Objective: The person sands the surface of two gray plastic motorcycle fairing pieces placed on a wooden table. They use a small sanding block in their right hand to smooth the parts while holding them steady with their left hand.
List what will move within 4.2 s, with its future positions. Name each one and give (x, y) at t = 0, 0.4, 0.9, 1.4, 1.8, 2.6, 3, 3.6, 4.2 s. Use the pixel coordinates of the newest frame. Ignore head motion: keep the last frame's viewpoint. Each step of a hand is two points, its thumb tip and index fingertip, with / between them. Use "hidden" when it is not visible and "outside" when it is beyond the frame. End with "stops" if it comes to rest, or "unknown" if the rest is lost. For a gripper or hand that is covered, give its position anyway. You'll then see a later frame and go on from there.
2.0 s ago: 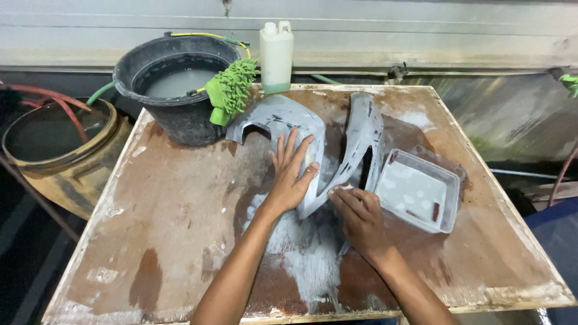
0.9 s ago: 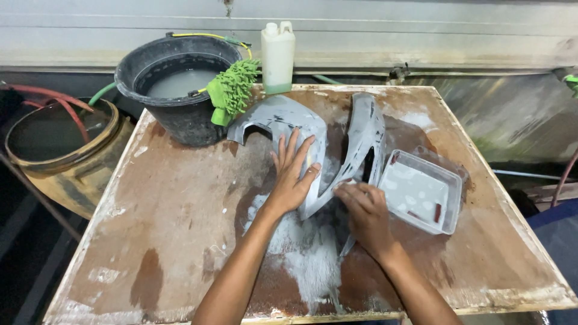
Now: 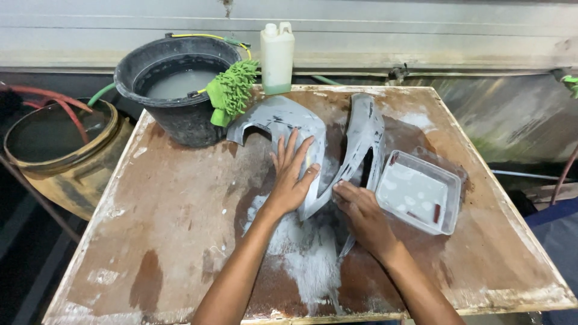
small sanding block: (340, 184) (343, 183) (343, 180) (343, 179) (348, 173) (339, 185) (343, 181) (347, 175) (345, 174)
right hand: (340, 205)/(337, 203) (346, 206)/(336, 193) (347, 204)/(334, 189) (346, 203)/(335, 186) (343, 192)/(339, 181) (336, 205)/(329, 194) (342, 199)/(334, 191) (344, 191)/(338, 185) (345, 188)/(339, 182)

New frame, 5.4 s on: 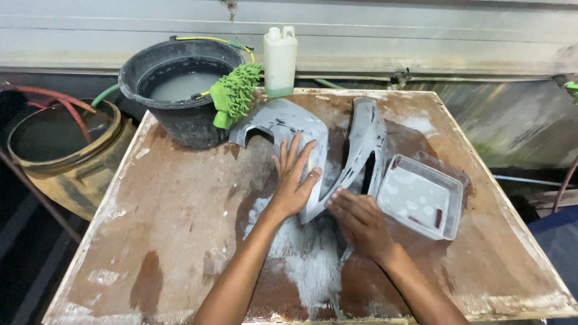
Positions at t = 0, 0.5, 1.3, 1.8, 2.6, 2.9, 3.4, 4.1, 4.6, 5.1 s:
small sanding block: (336, 194) (347, 181) (355, 173) (345, 185) (356, 173) (324, 205) (321, 207) (344, 174) (349, 160) (351, 160)
right hand: (334, 215)/(328, 197) (346, 200)/(340, 187) (353, 188)/(348, 179) (345, 201)/(338, 191) (354, 184)/(351, 177) (329, 228)/(319, 218) (322, 232)/(314, 217) (344, 188)/(336, 176) (356, 176)/(345, 164) (361, 172)/(349, 163)

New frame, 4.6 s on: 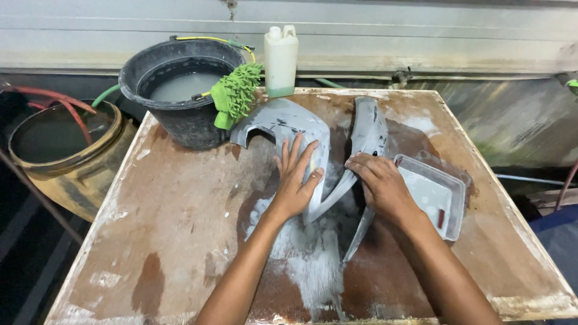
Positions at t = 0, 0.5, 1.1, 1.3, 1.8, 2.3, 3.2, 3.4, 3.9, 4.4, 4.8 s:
small sanding block: (351, 161) (353, 160) (349, 170) (343, 178) (351, 166) (352, 165) (353, 165) (331, 195) (326, 207) (323, 210) (322, 216)
left hand: (322, 169)/(318, 140) (323, 172)/(319, 146) (334, 166)/(323, 139) (333, 166)/(324, 137) (331, 161)/(325, 137) (329, 160)/(326, 137) (329, 160)/(326, 137) (328, 161)/(326, 137) (326, 161)/(324, 137) (324, 161)/(321, 139) (328, 167)/(324, 139)
right hand: (358, 176)/(347, 164) (363, 173)/(351, 164) (362, 184)/(347, 180) (361, 189)/(340, 187) (369, 182)/(351, 173) (365, 179)/(352, 170) (365, 181)/(353, 169) (344, 210)/(329, 203) (343, 225)/(323, 213) (331, 232)/(319, 217) (330, 230)/(318, 221)

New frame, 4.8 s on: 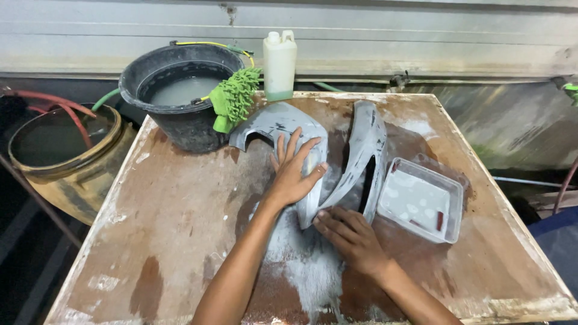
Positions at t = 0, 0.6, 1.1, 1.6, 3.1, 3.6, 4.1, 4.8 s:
small sanding block: (319, 217) (331, 205) (326, 208) (325, 210) (328, 203) (340, 190) (337, 192) (358, 173)
right hand: (327, 230)/(315, 222) (339, 215)/(327, 208) (332, 223)/(322, 213) (330, 229)/(321, 216) (334, 221)/(324, 209) (348, 207)/(338, 193) (346, 205)/(333, 195) (364, 187)/(353, 175)

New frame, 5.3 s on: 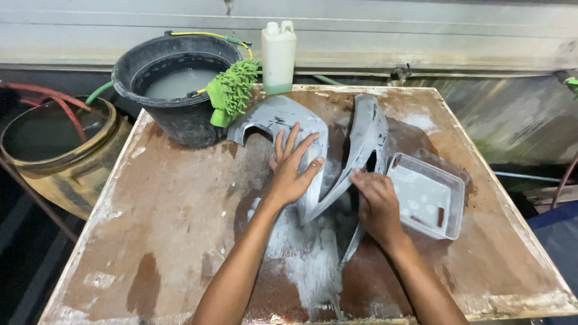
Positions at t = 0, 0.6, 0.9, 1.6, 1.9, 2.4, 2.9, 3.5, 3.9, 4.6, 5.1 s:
small sanding block: (356, 172) (360, 171) (314, 217) (356, 178) (313, 213) (316, 210) (326, 203) (358, 171) (352, 181) (319, 210) (318, 213)
right hand: (361, 190)/(349, 175) (364, 186)/(353, 171) (320, 235)/(311, 222) (363, 201)/(350, 179) (317, 235)/(308, 223) (325, 226)/(311, 216) (339, 217)/(324, 205) (361, 188)/(352, 172) (360, 198)/(346, 181) (323, 235)/(315, 217) (327, 234)/(314, 222)

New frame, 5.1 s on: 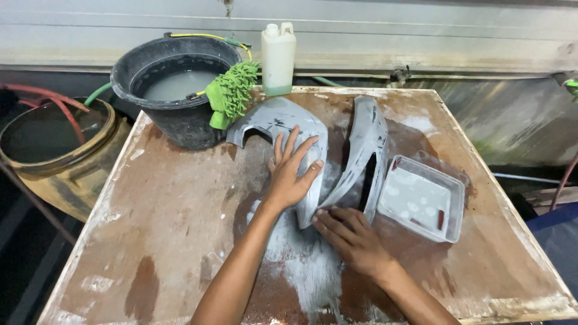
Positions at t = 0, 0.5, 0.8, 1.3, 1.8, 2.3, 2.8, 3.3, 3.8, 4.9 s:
small sanding block: (318, 215) (320, 210) (327, 192) (323, 201) (324, 202) (324, 205) (325, 207) (328, 198) (317, 215) (338, 191)
right hand: (327, 236)/(314, 225) (333, 226)/(317, 216) (338, 207)/(325, 194) (335, 218)/(316, 207) (334, 212)/(319, 204) (336, 216)/(320, 210) (332, 221)/(321, 215) (336, 209)/(324, 203) (322, 235)/(313, 222) (343, 205)/(334, 195)

